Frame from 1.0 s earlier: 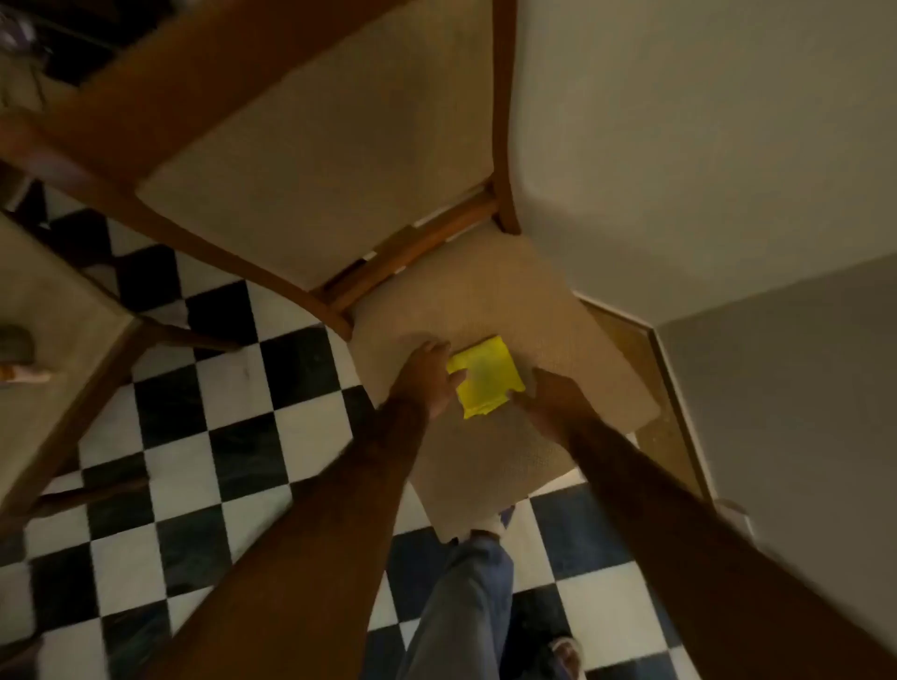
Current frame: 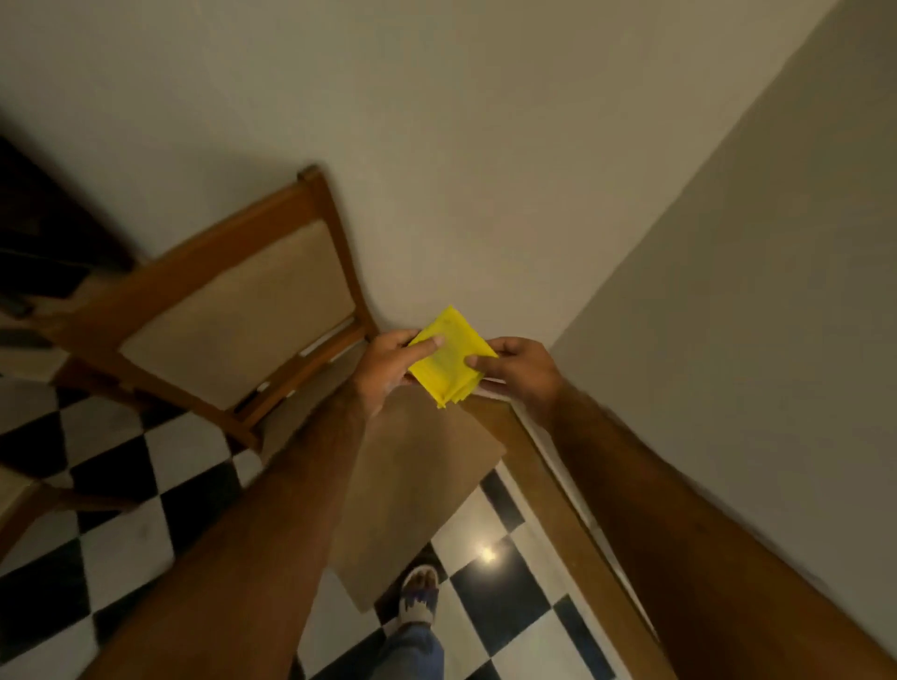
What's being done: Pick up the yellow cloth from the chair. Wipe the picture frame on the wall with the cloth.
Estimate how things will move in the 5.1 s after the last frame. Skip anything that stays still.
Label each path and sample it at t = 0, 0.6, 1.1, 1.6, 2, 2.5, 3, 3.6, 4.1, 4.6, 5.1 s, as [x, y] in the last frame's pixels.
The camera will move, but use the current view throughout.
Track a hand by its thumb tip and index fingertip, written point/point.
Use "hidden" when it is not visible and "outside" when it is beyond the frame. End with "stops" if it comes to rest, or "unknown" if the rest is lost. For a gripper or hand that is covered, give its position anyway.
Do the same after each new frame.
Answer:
folded yellow cloth: [451, 358] outside hidden hidden hidden hidden hidden hidden hidden hidden hidden
left hand: [436, 347]/[440, 348] outside unknown
right hand: [468, 366]/[473, 356] outside unknown

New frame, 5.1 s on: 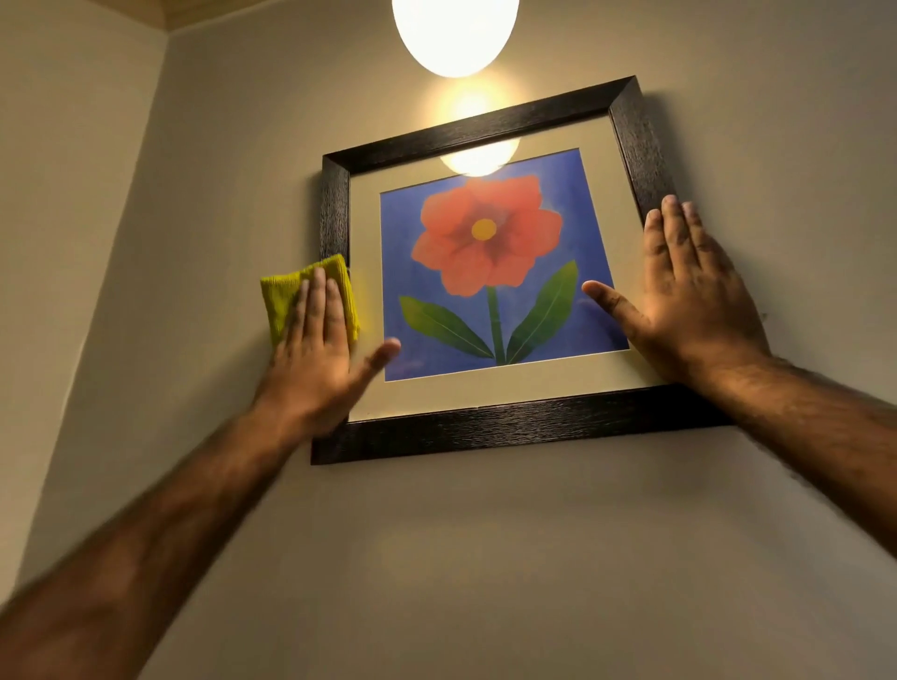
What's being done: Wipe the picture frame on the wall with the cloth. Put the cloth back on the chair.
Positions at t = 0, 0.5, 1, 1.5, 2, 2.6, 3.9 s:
folded yellow cloth: [308, 306] [312, 272] [313, 353] [310, 347] [225, 394] outside hidden
left hand: [390, 330]/[326, 269] [388, 300]/[329, 246] [313, 320]/[323, 305] [309, 332]/[288, 326] [203, 369]/[194, 362] outside unknown
right hand: [594, 283]/[666, 208] [596, 282]/[668, 206] [594, 283]/[666, 207] [597, 285]/[667, 211] [321, 426]/[355, 353] outside unknown

